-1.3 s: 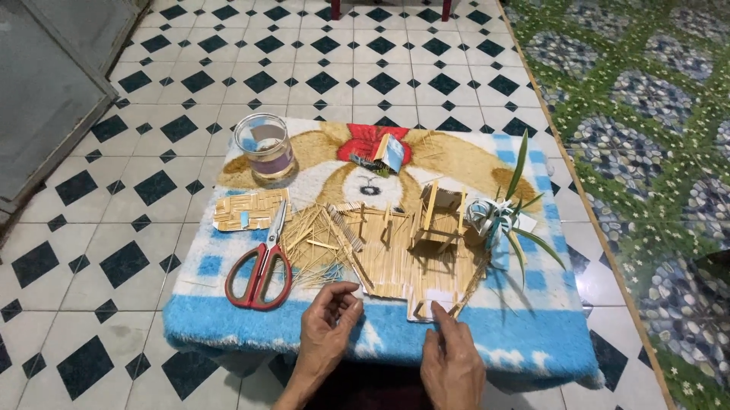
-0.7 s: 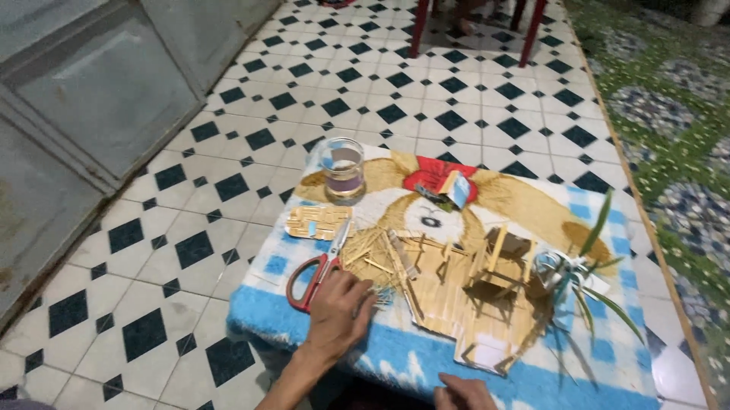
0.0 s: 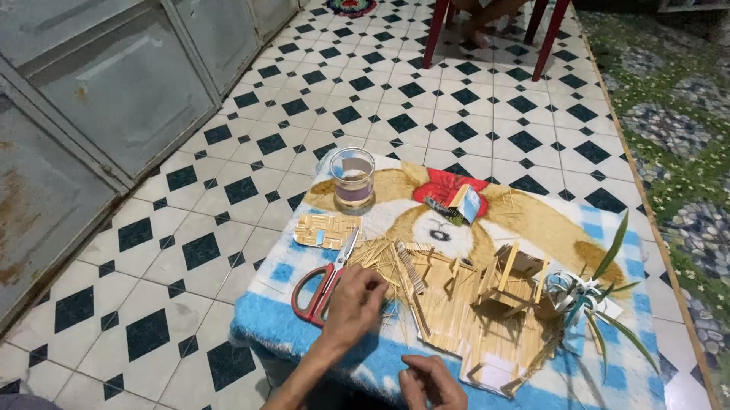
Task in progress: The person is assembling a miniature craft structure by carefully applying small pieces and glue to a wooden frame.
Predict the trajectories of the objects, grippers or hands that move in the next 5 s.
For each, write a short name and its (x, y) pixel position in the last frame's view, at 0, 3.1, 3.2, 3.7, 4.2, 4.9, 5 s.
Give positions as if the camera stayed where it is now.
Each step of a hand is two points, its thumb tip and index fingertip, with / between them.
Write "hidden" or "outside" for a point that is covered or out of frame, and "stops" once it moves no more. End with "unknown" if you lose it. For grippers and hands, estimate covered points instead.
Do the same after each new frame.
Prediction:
red-handled scissors: (331, 276) (331, 276) (331, 276) (341, 268) (340, 269) (315, 264) (315, 260)
right hand: (403, 377)/(402, 364) (411, 340)/(413, 340) (412, 340)/(414, 339) (409, 340)/(411, 339) stops

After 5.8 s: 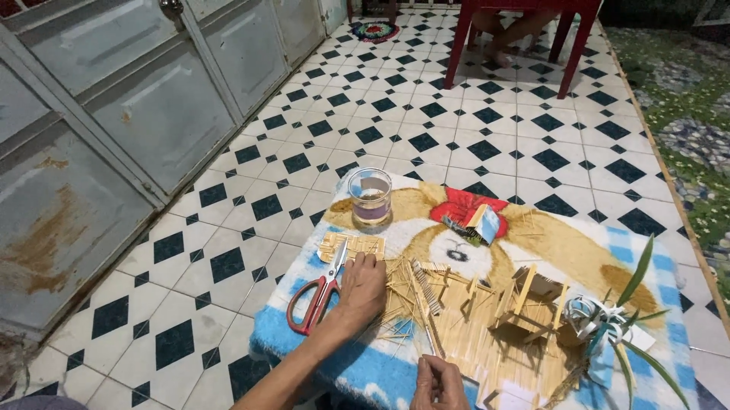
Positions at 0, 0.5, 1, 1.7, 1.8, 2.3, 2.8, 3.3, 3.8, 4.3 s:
small bunch of thin bamboo sticks: hidden hidden (392, 319) (421, 368) (421, 367) (410, 364) (404, 361) (384, 348) (394, 347) (400, 338)
left hand: (377, 279)/(378, 273) (379, 268)/(378, 271) (393, 306)/(400, 303) (426, 366)/(434, 359) (428, 367)/(434, 364) (423, 353)/(429, 355) (413, 348)/(421, 344) (391, 336)/(397, 329) (403, 337)/(407, 342) (402, 336)/(404, 340)
right hand: (422, 363)/(424, 363) (424, 362)/(426, 362) (434, 375)/(434, 370) (433, 383)/(434, 381) (433, 384)/(432, 382) (437, 400)/(442, 385) (434, 385)/(433, 381) (417, 371)/(416, 371) (407, 369)/(406, 366) (422, 365)/(412, 360)

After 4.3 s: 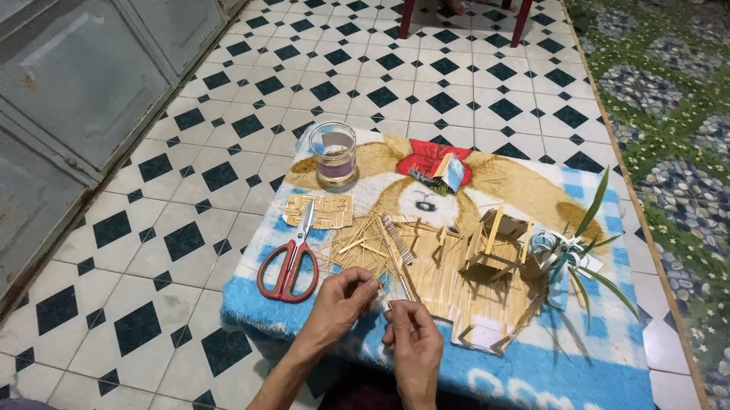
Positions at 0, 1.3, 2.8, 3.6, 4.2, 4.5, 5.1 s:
small bunch of thin bamboo sticks: (375, 288) (380, 291) (396, 317) (392, 316) (398, 320) (418, 326) (415, 323)
thin bamboo stick: hidden (383, 305) (482, 340) (473, 332) hidden hidden hidden
thin bamboo stick: hidden hidden hidden hidden hidden (424, 341) (449, 358)
left hand: (377, 286)/(379, 290) (379, 285)/(380, 279) (395, 317)/(398, 309) (395, 320)/(398, 310) (396, 315)/(398, 305) (417, 322)/(417, 313) (420, 334)/(421, 325)
right hand: (397, 311)/(388, 308) (382, 317)/(382, 320) (485, 360)/(490, 367) (474, 351)/(481, 357) (470, 384)/(475, 380) (419, 363)/(426, 351) (459, 383)/(462, 382)

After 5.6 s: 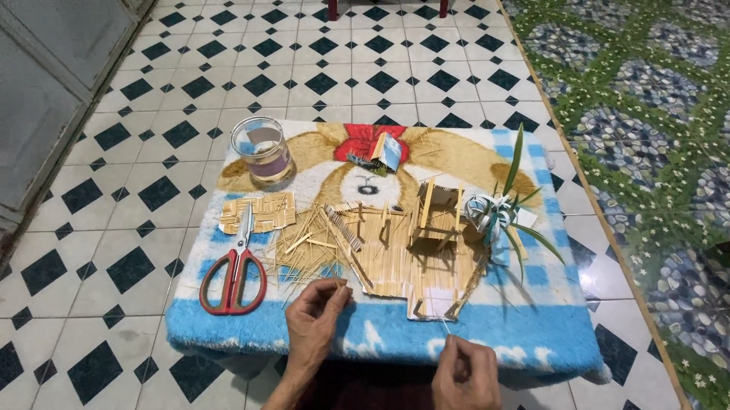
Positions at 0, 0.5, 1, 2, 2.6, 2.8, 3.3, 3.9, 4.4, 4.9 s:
thin bamboo stick: (443, 322) (435, 318) (439, 320) (443, 337) (441, 332) (441, 332) (441, 333) (440, 315) (442, 312) (436, 309)
right hand: (451, 343)/(453, 348) (443, 340)/(444, 342) (446, 343)/(448, 345) (458, 353)/(461, 357) (459, 353)/(461, 358) (459, 353)/(461, 357) (459, 353)/(463, 358) (449, 338)/(453, 341) (451, 335)/(454, 338) (444, 334)/(447, 335)

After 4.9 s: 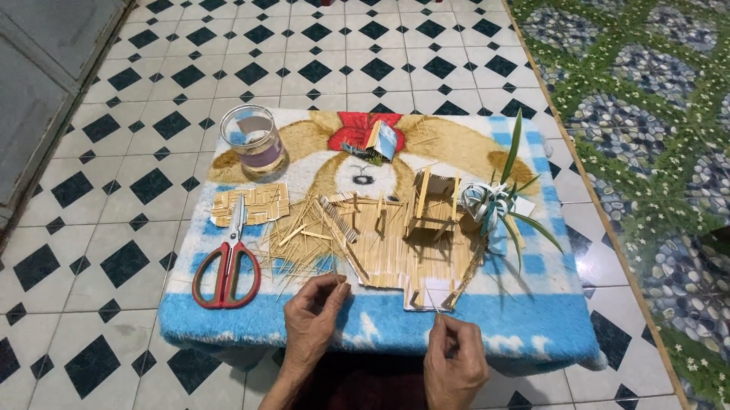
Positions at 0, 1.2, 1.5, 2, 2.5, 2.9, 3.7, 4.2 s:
thin bamboo stick: (431, 301) (433, 315) (432, 315) (441, 306) (430, 302) (428, 301) (435, 310) (435, 319)
right hand: (440, 325)/(443, 326) (443, 336)/(446, 338) (444, 337)/(446, 338) (448, 330)/(449, 336) (436, 323)/(439, 326) (434, 323)/(438, 325) (444, 333)/(446, 336) (444, 344)/(445, 346)

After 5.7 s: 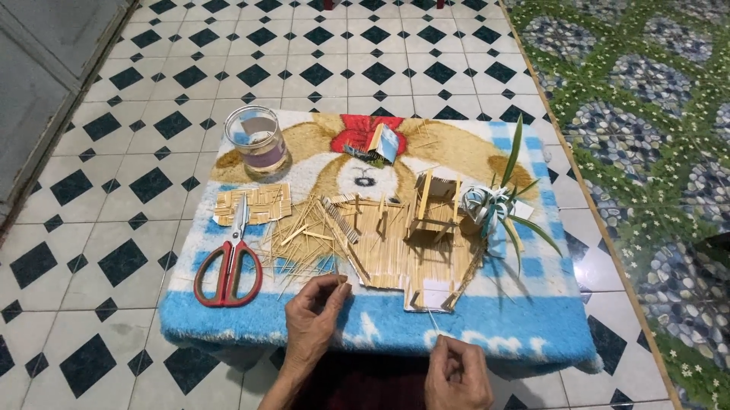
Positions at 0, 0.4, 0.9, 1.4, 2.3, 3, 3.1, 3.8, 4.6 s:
small bunch of thin bamboo sticks: (340, 284) (340, 284) (391, 310) (399, 309) (384, 289) (381, 289) (381, 289) (380, 291) (409, 321)
thin bamboo stick: (433, 322) (438, 327) (401, 328) hidden hidden hidden hidden hidden hidden
thin bamboo stick: hidden hidden hidden (403, 334) (433, 301) (426, 290) (426, 291) (425, 291) hidden
left hand: (348, 293)/(346, 281) (348, 298)/(346, 285) (392, 323)/(396, 315) (403, 322)/(403, 319) (387, 302)/(389, 295) (383, 303)/(386, 298) (383, 304)/(386, 298) (384, 304)/(386, 297) (403, 329)/(414, 324)
right hand: (443, 346)/(443, 348) (448, 350)/(449, 356) (409, 348)/(409, 348) (406, 353)/(406, 351) (440, 325)/(442, 328) (432, 313)/(435, 317) (431, 313)/(436, 317) (433, 316)/(436, 317) (426, 334)/(434, 321)

